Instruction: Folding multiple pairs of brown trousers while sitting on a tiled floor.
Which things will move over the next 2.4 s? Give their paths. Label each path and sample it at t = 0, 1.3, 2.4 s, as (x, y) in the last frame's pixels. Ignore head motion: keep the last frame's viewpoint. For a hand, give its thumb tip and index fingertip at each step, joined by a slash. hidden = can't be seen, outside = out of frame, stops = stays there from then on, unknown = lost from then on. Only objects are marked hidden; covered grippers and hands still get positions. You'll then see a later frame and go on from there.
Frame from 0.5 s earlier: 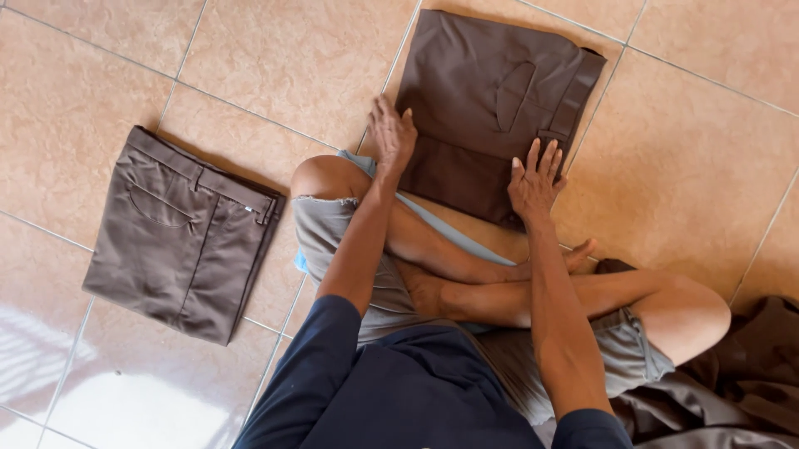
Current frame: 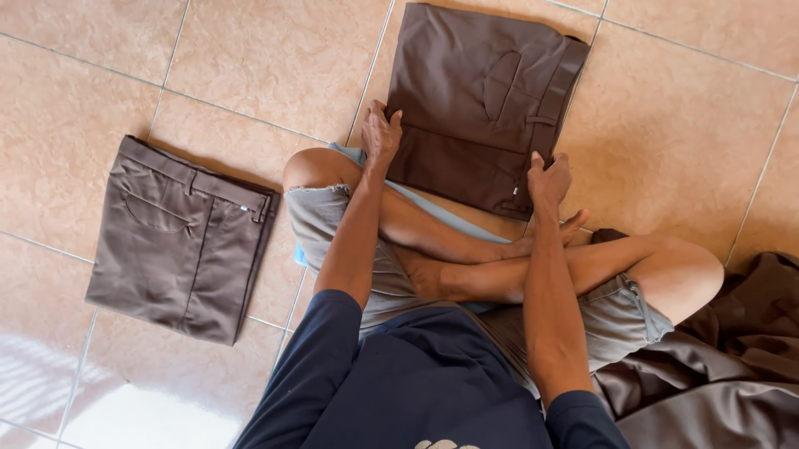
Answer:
folded dark brown trousers: (479, 109) (475, 101) (38, 372)
left hand: (401, 112)/(384, 109) (404, 106)/(386, 91) outside
right hand: (535, 152)/(556, 155) (542, 127)/(550, 117) (104, 245)/(83, 242)

